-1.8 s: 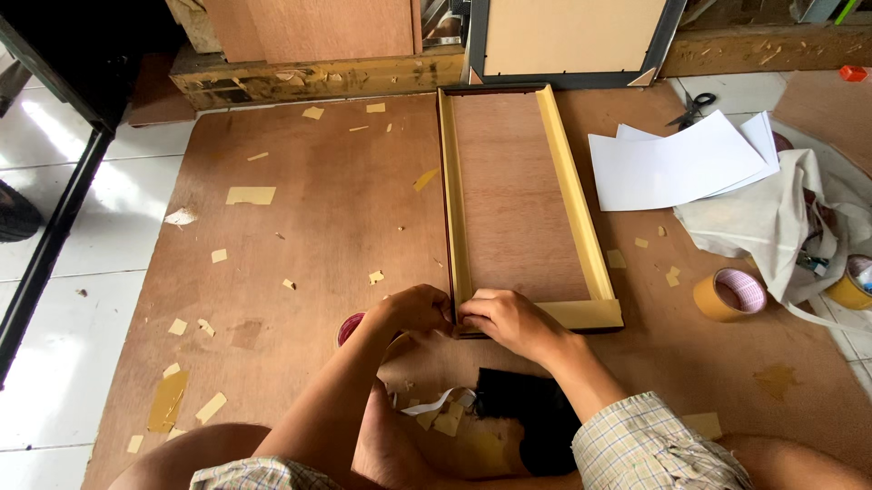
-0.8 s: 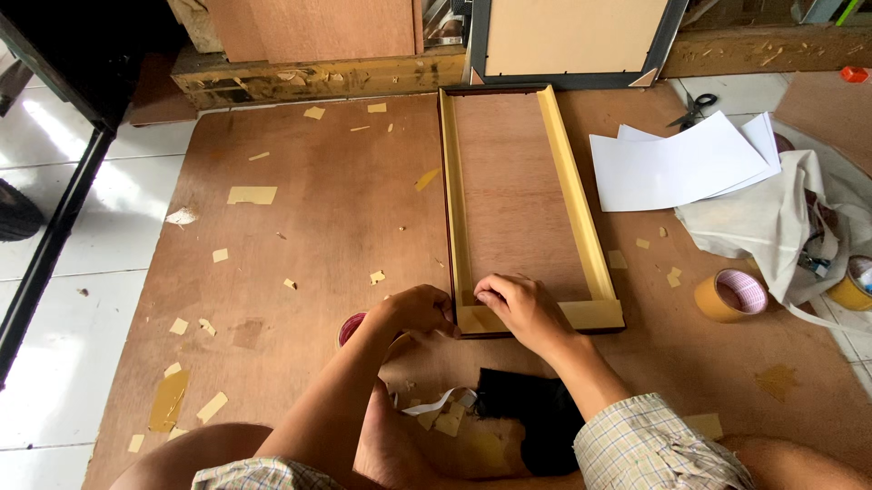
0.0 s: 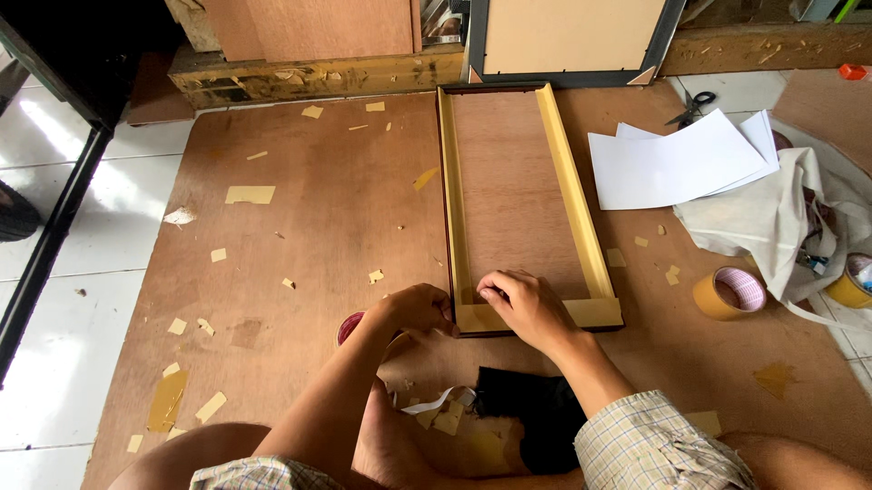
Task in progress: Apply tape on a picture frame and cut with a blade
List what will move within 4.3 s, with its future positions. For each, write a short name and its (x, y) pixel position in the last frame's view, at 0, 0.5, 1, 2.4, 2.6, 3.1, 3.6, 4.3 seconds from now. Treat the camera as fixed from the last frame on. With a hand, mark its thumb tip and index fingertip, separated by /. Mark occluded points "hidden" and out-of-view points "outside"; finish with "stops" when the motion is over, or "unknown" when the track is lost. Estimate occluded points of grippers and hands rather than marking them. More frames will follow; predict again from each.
left hand: (454, 335)/(448, 321) (455, 342)/(450, 326) (456, 338)/(449, 325) (455, 336)/(444, 322) (454, 338)/(445, 323) (454, 340)/(445, 324) (454, 337)/(446, 323) (465, 320)/(449, 324)
right hand: (484, 292)/(482, 290) (485, 297)/(482, 294) (469, 306)/(472, 310) (464, 309)/(468, 313) (465, 312)/(468, 316) (464, 313)/(466, 314) (465, 306)/(463, 307) (512, 263)/(512, 257)

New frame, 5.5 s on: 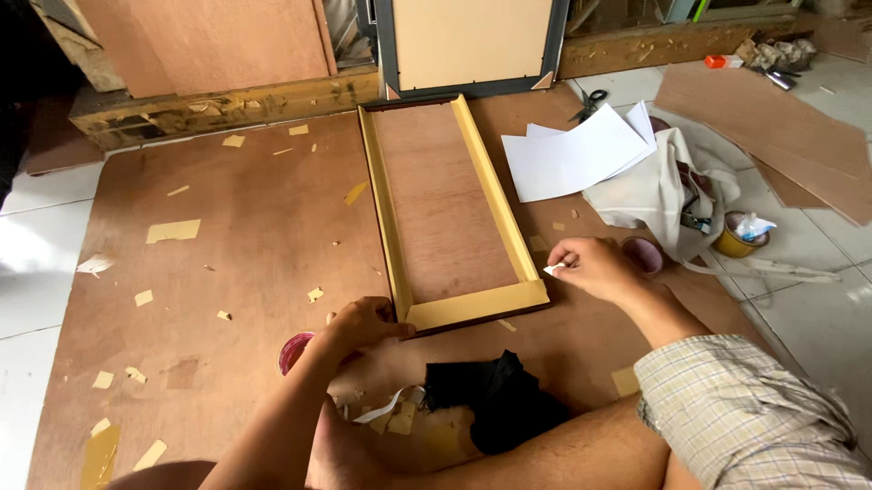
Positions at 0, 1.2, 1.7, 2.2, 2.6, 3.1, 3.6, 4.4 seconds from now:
black cloth: (501, 399) (501, 399) (501, 399) (501, 399) (501, 399) (501, 399) (501, 399) (476, 387)
small razor blade: (553, 268) (545, 283) (543, 284) (542, 282) (541, 281) (536, 281) (556, 282) (585, 285)
left hand: (416, 331)/(392, 326) (394, 334)/(391, 332) (395, 330)/(390, 331) (395, 335)/(390, 336) (396, 334)/(390, 335) stops
right hand: (557, 271)/(553, 262) (549, 284)/(553, 299) (547, 285)/(556, 297) (547, 287)/(563, 295) (545, 285)/(561, 294) (540, 286)/(558, 292) (534, 247)/(537, 264) (502, 376)/(484, 381)

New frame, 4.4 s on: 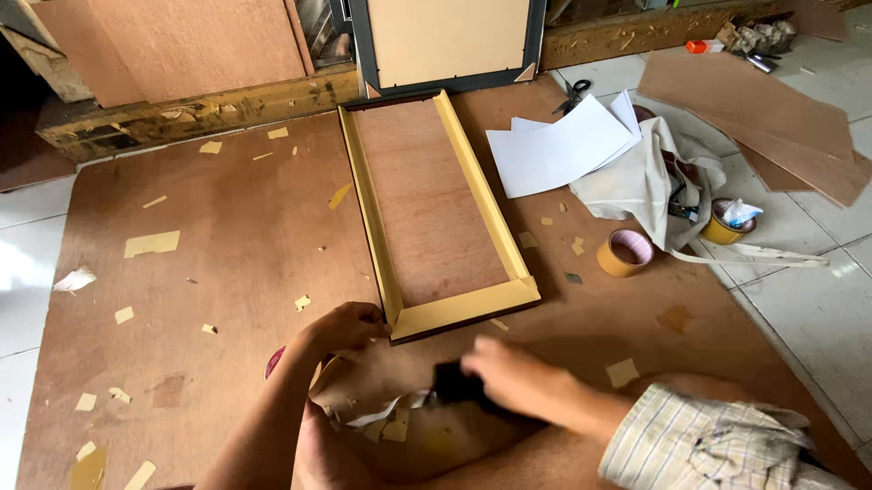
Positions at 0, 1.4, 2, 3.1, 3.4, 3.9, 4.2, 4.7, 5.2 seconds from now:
black cloth: (470, 385) (412, 330) (471, 334) (495, 332) (503, 332) (500, 335) (483, 336) (453, 351) (441, 360)
left hand: (388, 332)/(374, 333) (391, 337)/(388, 333) (397, 320)/(382, 331) (393, 309)/(375, 316) stops
right hand: (493, 376)/(475, 381) (419, 356)/(406, 342) (488, 320)/(480, 330) (525, 309)/(523, 310) (522, 306)/(526, 305) (511, 315)/(518, 305) (489, 320)/(475, 313) (456, 332)/(451, 333) (440, 346)/(434, 339)

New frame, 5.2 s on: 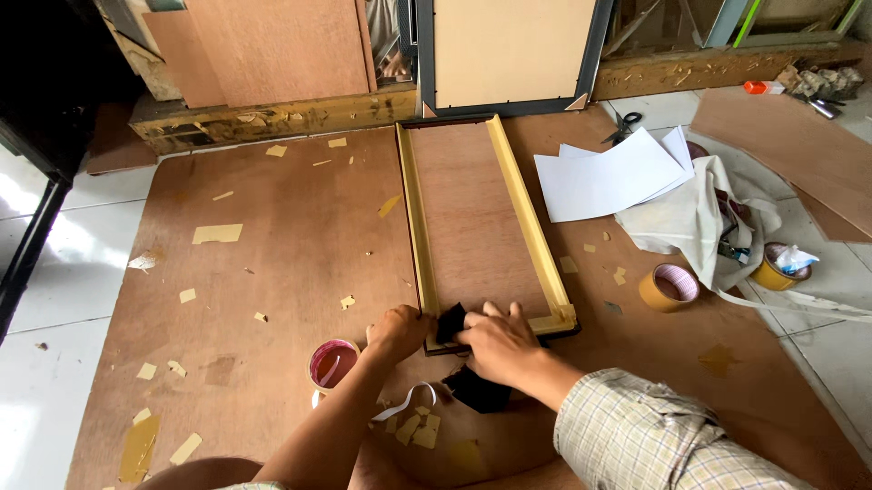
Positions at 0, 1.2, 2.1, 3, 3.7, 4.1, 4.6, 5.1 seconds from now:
black cloth: (473, 373) (489, 377) (503, 365) (522, 369) (583, 370) stops
right hand: (475, 358)/(469, 350) (507, 347)/(501, 338) (528, 352)/(507, 327) (578, 350)/(574, 328) (609, 322)/(608, 307) (586, 298)/(583, 300) (580, 312)/(576, 307) (582, 313)/(586, 309)

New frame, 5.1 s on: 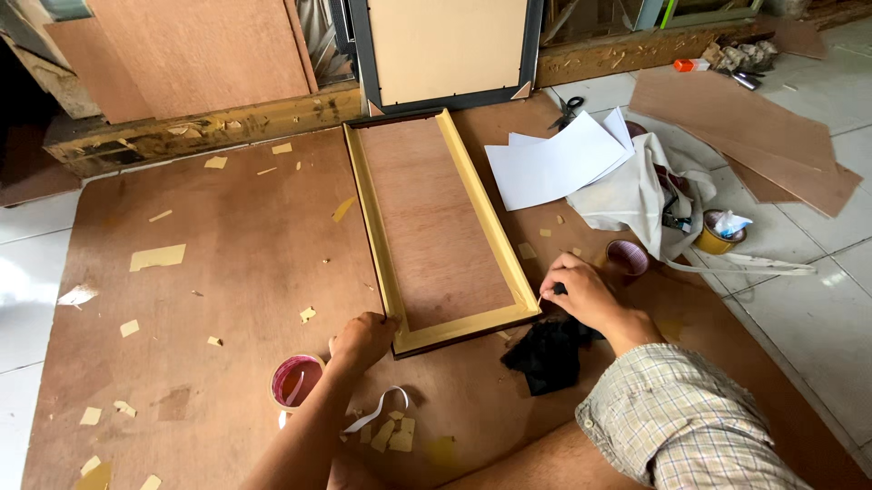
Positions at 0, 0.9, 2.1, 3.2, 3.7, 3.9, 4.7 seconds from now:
left hand: (394, 319)/(389, 335) (394, 320)/(388, 337) (393, 310)/(380, 315) (398, 311)/(393, 325) stops
right hand: (544, 296)/(547, 292) (552, 291)/(557, 240) unknown

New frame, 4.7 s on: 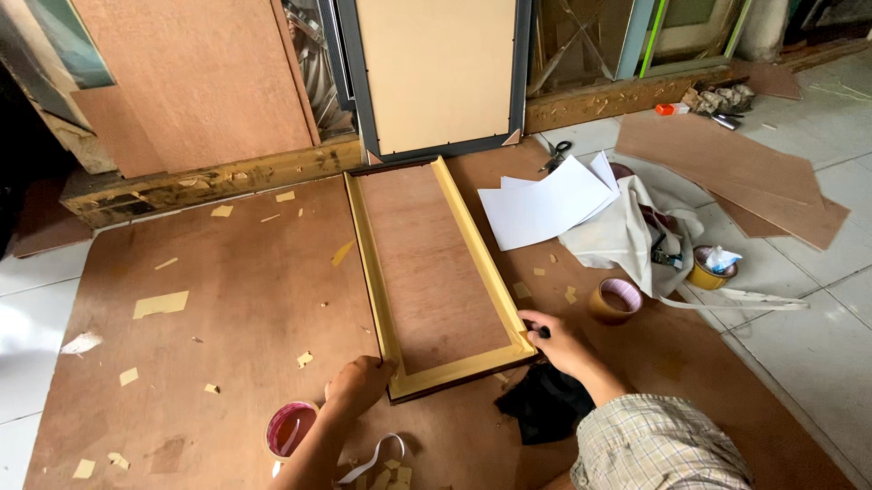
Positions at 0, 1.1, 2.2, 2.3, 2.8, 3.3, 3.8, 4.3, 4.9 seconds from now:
right hand: (532, 334)/(518, 313) (524, 338)/(533, 339) (527, 343)/(548, 332) (550, 328)/(560, 326) (523, 331)/(531, 337) (536, 345)/(543, 335) (535, 344)/(537, 332) (537, 378)/(542, 383) (533, 345)/(526, 340)

